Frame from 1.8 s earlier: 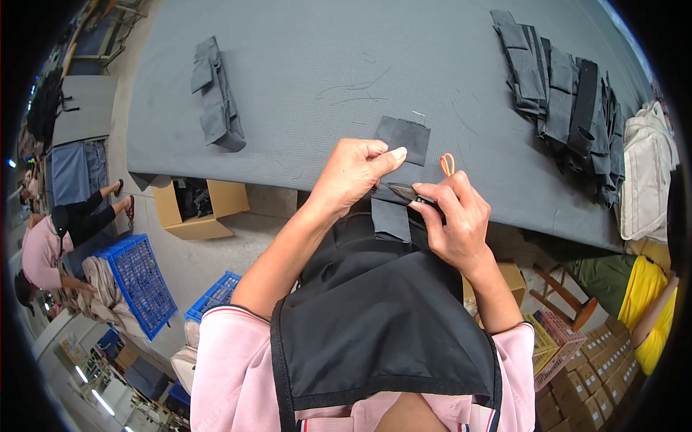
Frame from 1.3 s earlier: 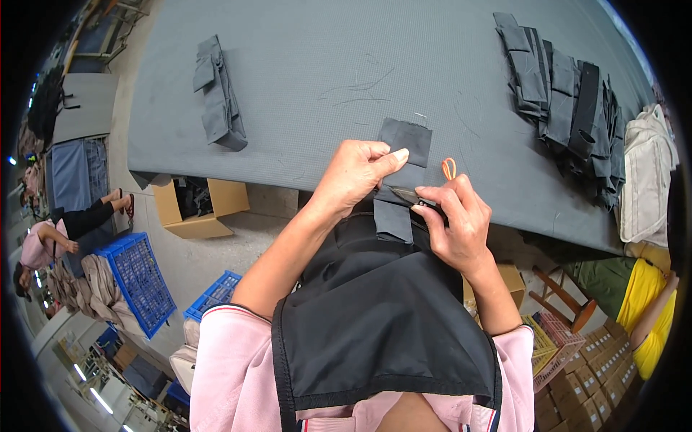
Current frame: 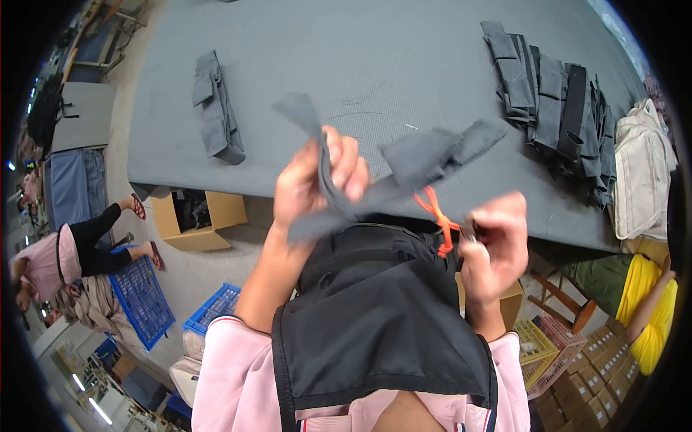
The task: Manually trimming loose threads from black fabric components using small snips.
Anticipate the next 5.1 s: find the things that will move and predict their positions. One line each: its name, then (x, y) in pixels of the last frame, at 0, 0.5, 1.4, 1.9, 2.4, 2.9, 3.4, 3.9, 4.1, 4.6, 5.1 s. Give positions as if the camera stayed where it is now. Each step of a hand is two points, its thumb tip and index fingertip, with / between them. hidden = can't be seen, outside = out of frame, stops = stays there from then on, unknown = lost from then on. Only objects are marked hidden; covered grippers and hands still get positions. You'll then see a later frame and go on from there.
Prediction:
black thread snips with orange cord: (472, 231) (526, 104) (428, 183) hidden hidden hidden (478, 168) (438, 173) (467, 174) (437, 190) (439, 195)
black fabric strap with loops: (373, 194) (229, 92) (226, 99) stops
black fabric strap with loops: (508, 68) (522, 70) (418, 129) (412, 150) (440, 149) (425, 192) (424, 186) (417, 194) (420, 195) (414, 194) (414, 197)
left hand: (311, 146)/(328, 158) (197, 101)/(212, 105) (422, 140)/(398, 106) (395, 169)/(389, 126) (392, 146)/(400, 124) (407, 133)/(405, 145) (411, 136)/(404, 171) (413, 146)/(397, 178) (413, 143)/(406, 178) (406, 144)/(406, 175) (404, 146)/(404, 178)
right hand: (455, 233)/(473, 214) (516, 98)/(525, 91) (414, 184)/(427, 179) (400, 168)/(406, 136) (447, 153)/(450, 131) (433, 181)/(433, 163) (445, 168)/(449, 165) (419, 173)/(422, 166) (441, 172)/(443, 171) (433, 196)/(442, 174) (441, 196)/(447, 181)

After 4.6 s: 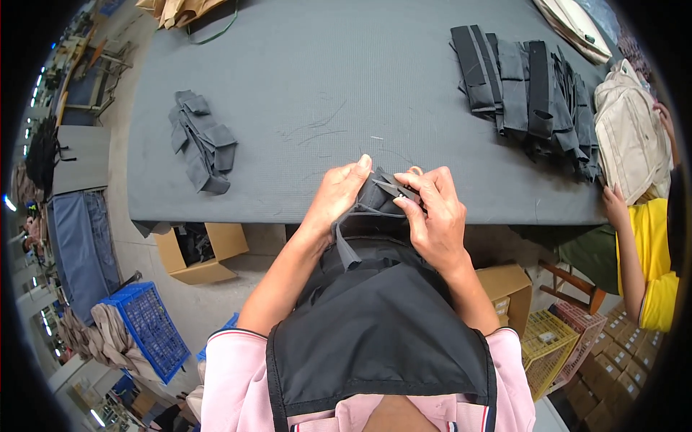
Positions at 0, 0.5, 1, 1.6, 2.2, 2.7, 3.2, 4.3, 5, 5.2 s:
black thread snips with orange cord: (402, 193) (404, 197) (394, 199) (407, 201) (395, 220) (373, 238) (376, 242) (370, 248) (413, 226) (424, 210)
black fabric strap with loops: (372, 200) (372, 202) (370, 203) (374, 204) (368, 221) (358, 246) (357, 247) (357, 247) (383, 198) (384, 189)
left hand: (368, 154)/(375, 183) (367, 157)/(372, 187) (363, 157)/(353, 188) (369, 163)/(371, 191) (369, 183)/(373, 207) (375, 203)/(367, 231) (377, 206)/(378, 230) (375, 208)/(376, 231) (376, 186)/(377, 176) (364, 193)/(358, 157)
right hand: (401, 199)/(404, 177) (408, 198)/(409, 182) (398, 207)/(400, 188) (412, 206)/(410, 190) (407, 225)/(400, 209) (402, 237)/(391, 229) (387, 244)/(376, 228) (388, 250)/(376, 240) (394, 218)/(387, 206) (401, 204)/(399, 198)

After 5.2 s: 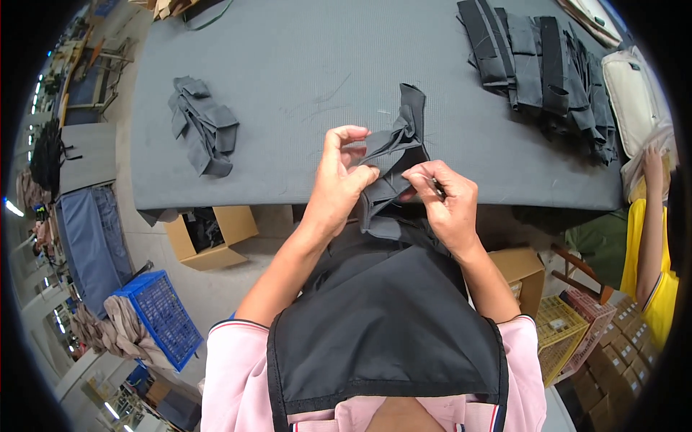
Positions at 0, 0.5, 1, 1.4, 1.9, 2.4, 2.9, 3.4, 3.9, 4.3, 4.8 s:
black thread snips with orange cord: (436, 187) (422, 183) (403, 183) (403, 186) (408, 183) (411, 194) (394, 187) (382, 183) (402, 185) (397, 187) (394, 187)
black fabric strap with loops: (394, 164) (380, 151) (381, 156) (388, 158) (384, 157) (367, 144) (355, 145) (354, 147) stops
left hand: (372, 169)/(365, 132) (382, 184)/(371, 147) (382, 189)/(374, 157) (386, 197)/(382, 162) (380, 196)/(376, 165) (352, 146)/(382, 155) (323, 143)/(372, 138) (327, 145)/(370, 139) (322, 147)/(364, 143) (330, 152)/(367, 153) (330, 155)/(358, 158)
right hand: (412, 180)/(410, 173) (418, 189)/(424, 169) (414, 191)/(414, 177) (419, 188)/(419, 180) (421, 193)/(419, 184) (387, 193)/(394, 178) (393, 193)/(396, 173) (386, 188)/(388, 172) (400, 192)/(407, 177) (397, 191)/(404, 179) (394, 191)/(398, 179)

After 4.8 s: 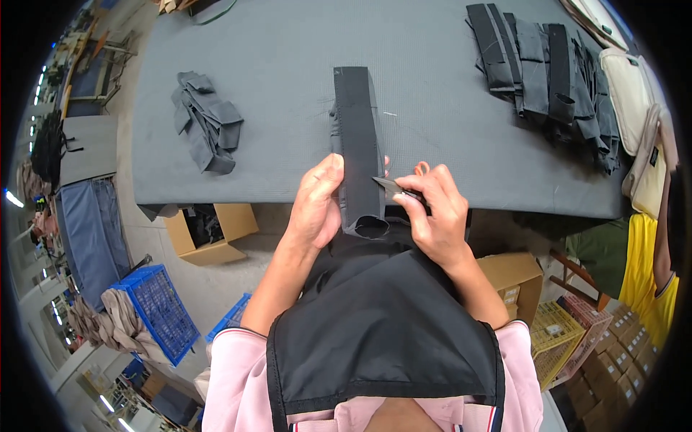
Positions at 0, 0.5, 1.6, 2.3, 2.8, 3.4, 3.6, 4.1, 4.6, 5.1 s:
black thread snips with orange cord: (399, 190) (404, 173) (400, 189) (380, 188) (393, 192) (357, 192) (357, 192) (359, 192) (381, 190) (414, 170)
black fabric strap with loops: (359, 152) (373, 142) (351, 153) (356, 150) (335, 158) (349, 158) (352, 157) (355, 159) (360, 164) (363, 173)
left hand: (336, 156)/(364, 160) (362, 165)/(358, 177) (328, 152)/(343, 163) (333, 155)/(347, 163) (319, 151)/(340, 165) (343, 166)/(382, 159) (338, 168)/(371, 168) (357, 180)/(373, 187) (337, 159)/(366, 168) (357, 160)/(374, 166)
right hand: (398, 193)/(403, 183) (383, 174)/(390, 170) (391, 196)/(399, 179) (380, 194)/(385, 179) (382, 201)/(390, 183) (353, 195)/(358, 177) (358, 193)/(359, 181) (354, 198)/(360, 183) (357, 192)/(371, 168) (411, 178)/(419, 157)

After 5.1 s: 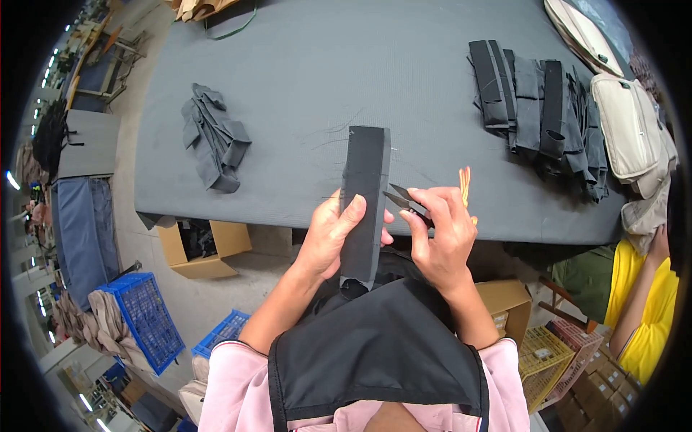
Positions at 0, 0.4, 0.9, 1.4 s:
black fabric strap with loops: (364, 205) (363, 213) (365, 215) (367, 220)
left hand: (360, 194)/(375, 199) (360, 202)/(371, 204) (363, 203)/(373, 204) (374, 213)/(380, 209)

